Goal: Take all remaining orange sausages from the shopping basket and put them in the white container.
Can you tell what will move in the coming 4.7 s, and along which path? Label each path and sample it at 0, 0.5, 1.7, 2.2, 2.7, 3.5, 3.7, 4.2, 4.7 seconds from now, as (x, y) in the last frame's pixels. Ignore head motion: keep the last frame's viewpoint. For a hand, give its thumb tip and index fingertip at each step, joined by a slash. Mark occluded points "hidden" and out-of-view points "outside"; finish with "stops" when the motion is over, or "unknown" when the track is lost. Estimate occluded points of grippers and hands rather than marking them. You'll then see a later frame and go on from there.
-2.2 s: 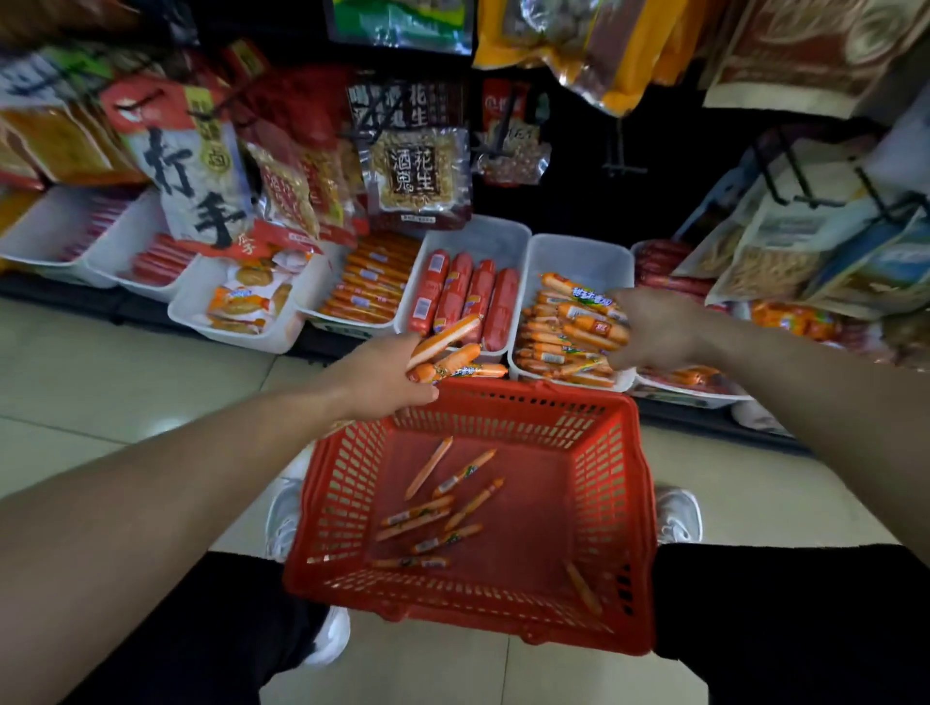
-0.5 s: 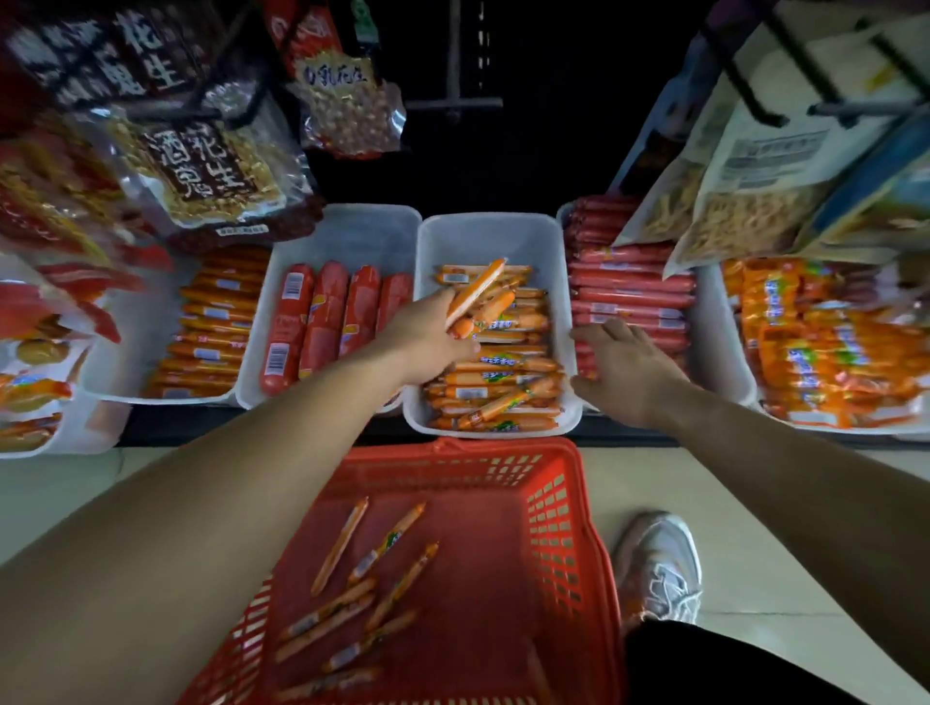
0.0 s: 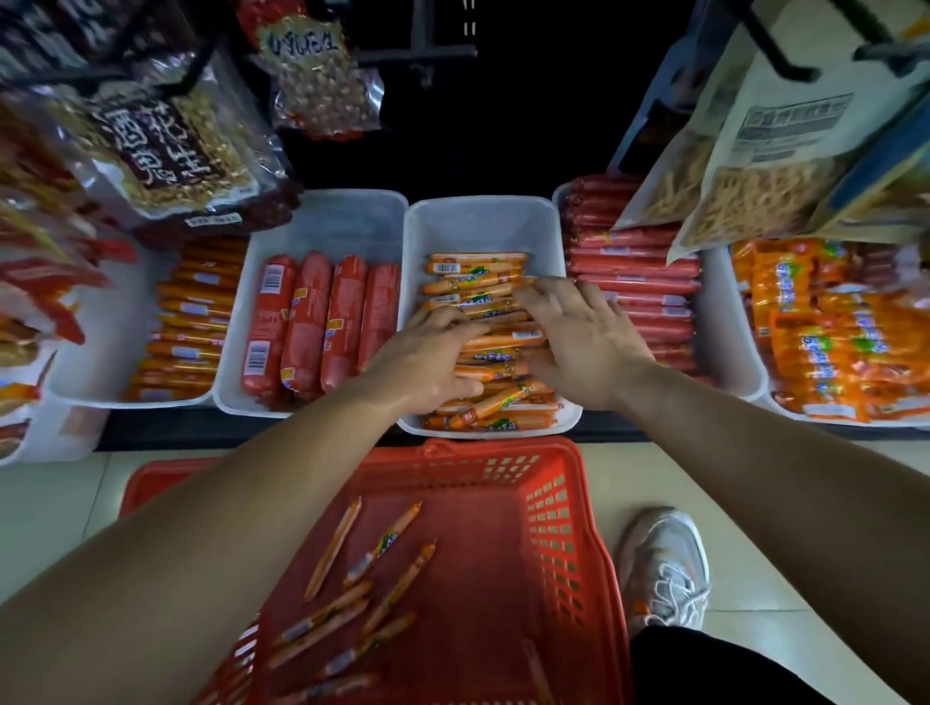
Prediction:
bunch of orange sausages: (487, 349) (454, 373) (495, 338) (502, 318) hidden hidden hidden hidden hidden
left hand: (482, 386)/(487, 320) (435, 380)/(431, 357) (486, 322)/(485, 288) (499, 309)/(503, 272) (474, 366)/(474, 331) (500, 332)/(497, 285) (497, 302)/(493, 259) (412, 354)/(402, 307) (317, 681)/(303, 645)
right hand: (524, 353)/(518, 280) (500, 350)/(484, 319) (526, 357)/(512, 314) (541, 360)/(528, 324) (510, 412)/(522, 384) (556, 343)/(536, 325) (554, 350)/(537, 325) (526, 367)/(520, 331) (431, 647)/(431, 587)

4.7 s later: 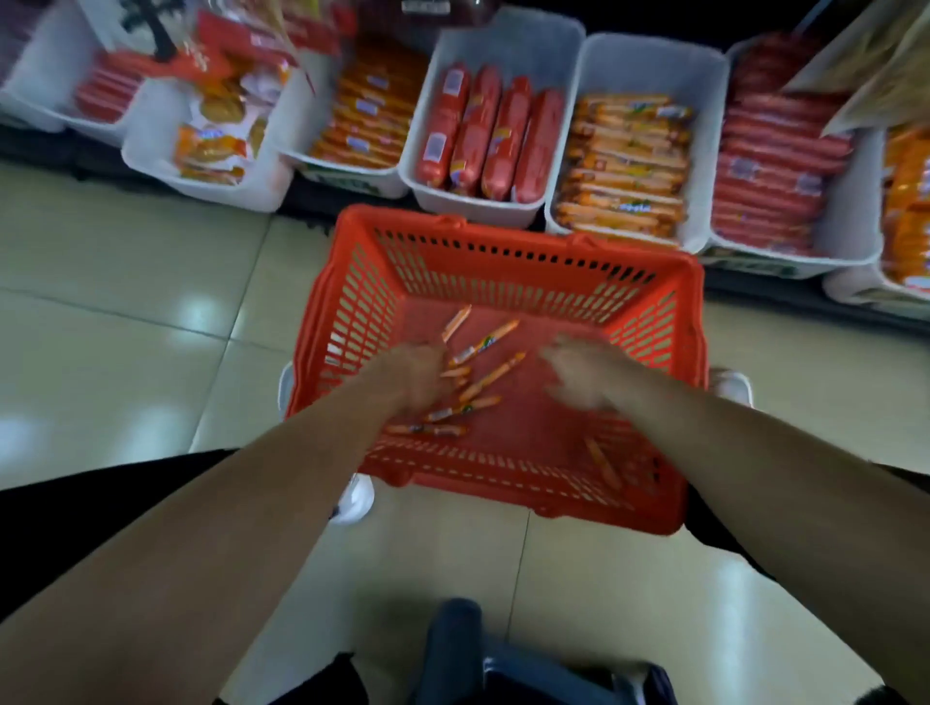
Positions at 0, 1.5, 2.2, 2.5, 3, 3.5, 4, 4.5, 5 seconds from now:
bunch of orange sausages: (436, 404) (443, 402) (441, 380) (446, 378) (451, 386) (452, 376) (467, 376) (480, 378) (475, 383)
bunch of orange sausages: (481, 350) (474, 369) (469, 353) (472, 351) (476, 353) (512, 351) (511, 354) (526, 358) (528, 355)
left hand: (457, 384)/(442, 369) (428, 443)/(441, 350) (427, 404)/(428, 333) (422, 386)/(433, 336) (439, 401)/(440, 351) (440, 392)/(429, 351) (452, 395)/(447, 358) (459, 384)/(454, 366) (475, 391)/(467, 385)
right hand: (541, 386)/(541, 356) (492, 415)/(477, 361) (483, 394)/(471, 323) (492, 397)/(479, 322) (491, 398)/(485, 333) (520, 380)/(543, 347) (520, 378)/(529, 353) stops

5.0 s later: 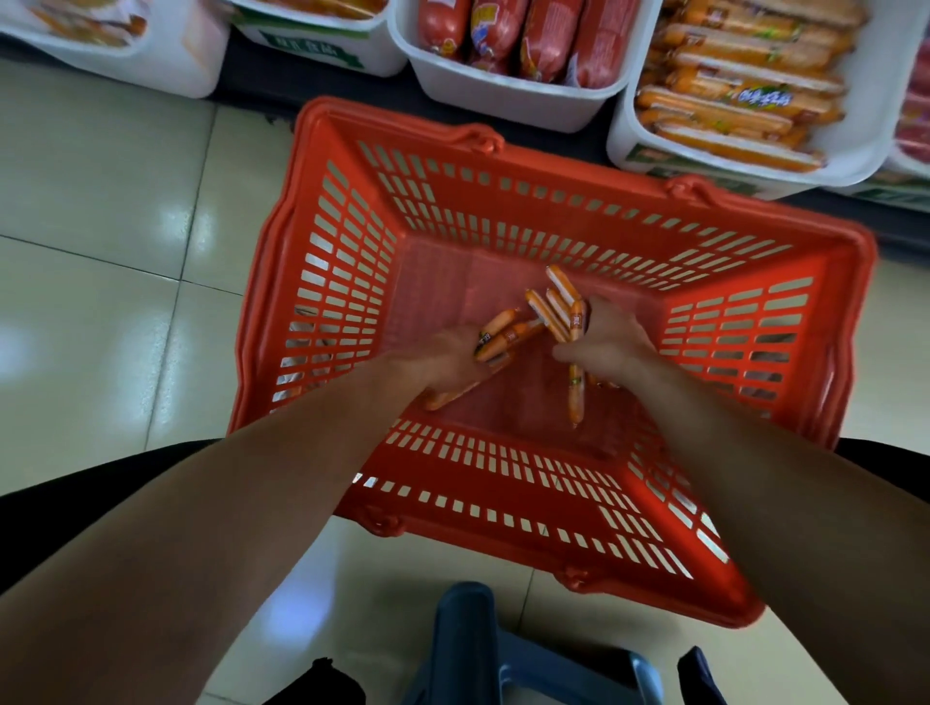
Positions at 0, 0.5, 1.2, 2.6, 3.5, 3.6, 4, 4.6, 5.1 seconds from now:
bunch of orange sausages: (494, 346) (505, 250) outside outside (807, 45) (803, 40) (790, 55) (764, 42) hidden
bunch of orange sausages: (567, 318) (712, 179) outside (777, 22) hidden hidden hidden hidden hidden
left hand: (496, 363)/(486, 354) (511, 311)/(490, 279) outside (555, 78)/(546, 30) (771, 97)/outside (759, 89)/outside (751, 78)/outside (750, 78)/outside (768, 0)/outside
right hand: (552, 352)/(566, 322) (691, 283)/(708, 202) outside (847, 57)/(844, 12) (889, 52)/outside (877, 57)/outside (823, 87)/(832, 21) (774, 75)/outside (794, 12)/outside

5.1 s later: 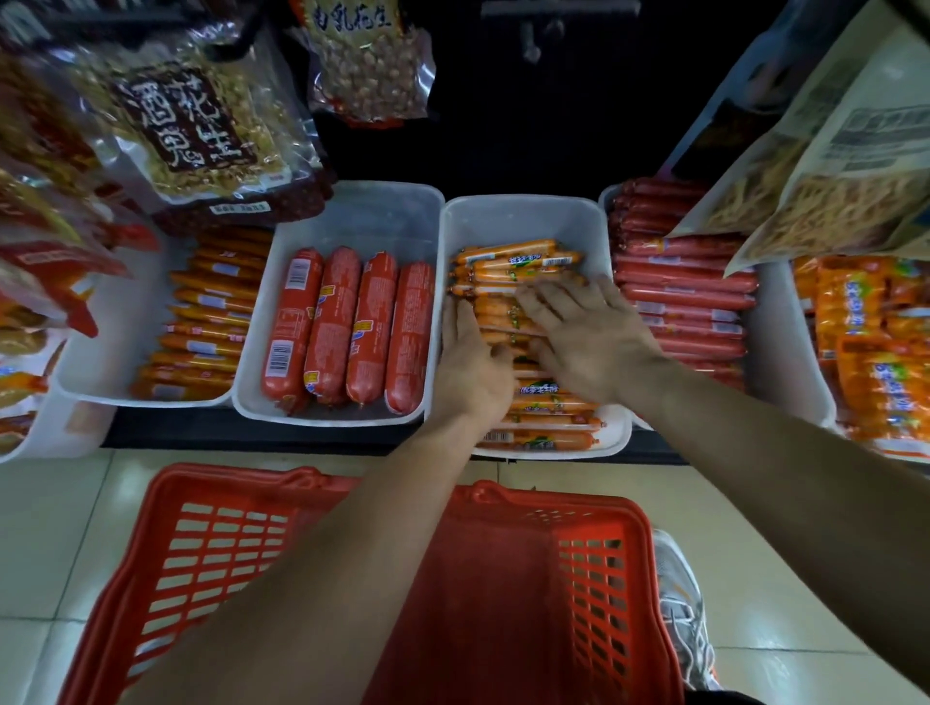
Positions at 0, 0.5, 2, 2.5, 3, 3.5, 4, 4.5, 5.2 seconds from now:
left hand: (507, 339)/(471, 293) (520, 338)/(488, 313) (530, 279)/(491, 262) (531, 275)/(489, 245) (521, 256)/(498, 238) (514, 247)/(509, 251) (502, 317)/(493, 298) (498, 301)/(496, 300) (498, 288)/(486, 275)
right hand: (529, 341)/(522, 282) (534, 376)/(528, 304) (527, 334)/(524, 258) (521, 336)/(530, 251) (524, 334)/(537, 248) (520, 341)/(534, 261) (520, 374)/(520, 271) (515, 345)/(518, 272) (538, 286)/(540, 223)

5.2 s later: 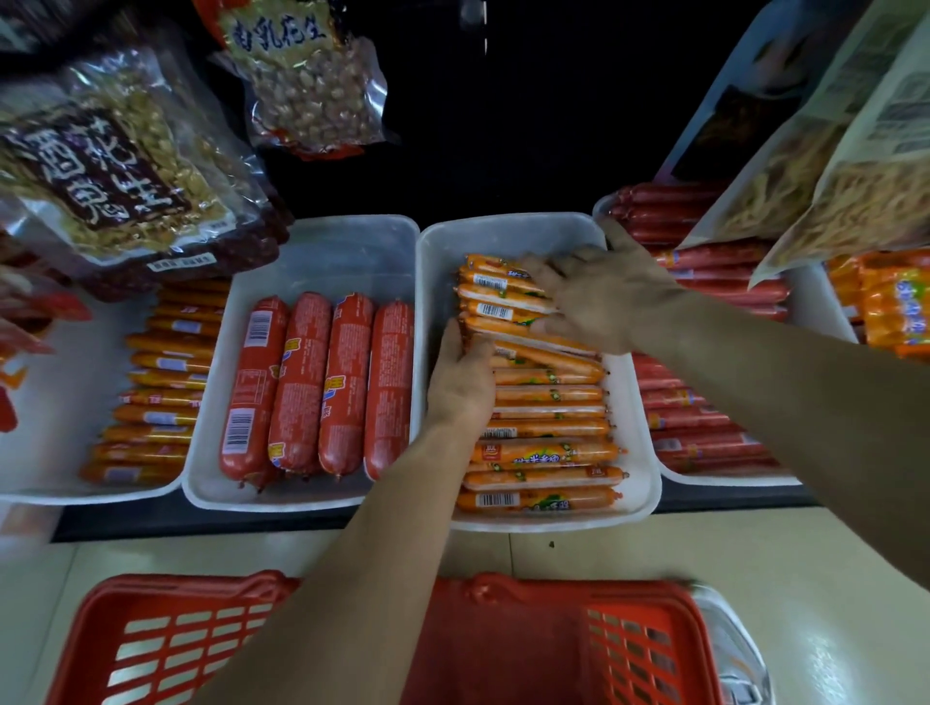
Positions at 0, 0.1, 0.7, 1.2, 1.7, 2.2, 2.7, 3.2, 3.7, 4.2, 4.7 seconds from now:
single orange sausage: hidden hidden hidden hidden (526, 416) (509, 459) (524, 365) (523, 385) (523, 362) (523, 362) hidden
left hand: (486, 324)/(472, 309) (526, 337)/(454, 292) (528, 340)/(490, 269) (511, 300)/(471, 247) (506, 355)/(492, 309) (432, 416)/(444, 389) (470, 439)/(470, 400) (536, 494)/(535, 465) (542, 457)/(528, 423) (514, 377)/(490, 352) (505, 333)/(493, 330)
right hand: (532, 317)/(528, 245) (536, 318)/(540, 252) (542, 321)/(529, 242) (550, 335)/(539, 260) (536, 442)/(536, 394) (544, 501)/(535, 452) (536, 371)/(530, 338) (573, 395)/(566, 377) (583, 379)/(570, 354) (563, 364)/(535, 303) (520, 418)/(516, 321)

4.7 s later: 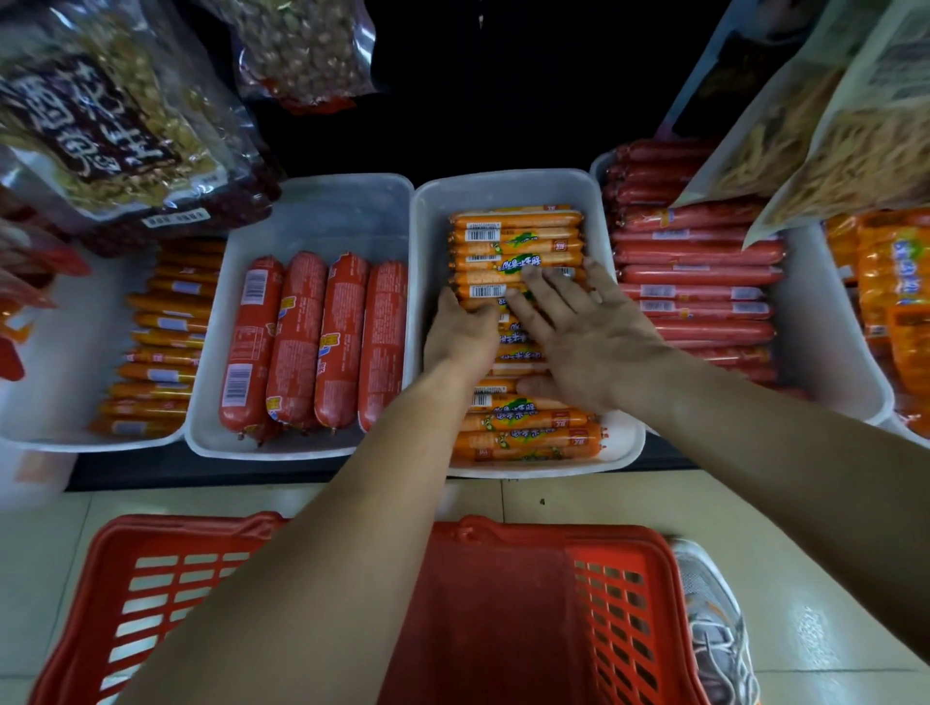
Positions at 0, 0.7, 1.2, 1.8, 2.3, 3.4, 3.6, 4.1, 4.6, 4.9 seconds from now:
left hand: (498, 293)/(487, 290) (485, 241)/(484, 228) (396, 324)/(413, 301) (381, 360)/(402, 342) (376, 361)/(398, 347) (438, 370)/(446, 334) (505, 408)/(476, 358) (516, 389)/(479, 361) (521, 354)/(492, 341) (527, 367)/(486, 351)
right hand: (510, 376)/(509, 280) (509, 351)/(519, 261) (446, 402)/(422, 371) (456, 423)/(446, 411) (450, 412)/(441, 403) (510, 380)/(481, 353) (538, 391)/(510, 349) (550, 385)/(544, 341) (578, 323)/(566, 300) (584, 330)/(578, 308)

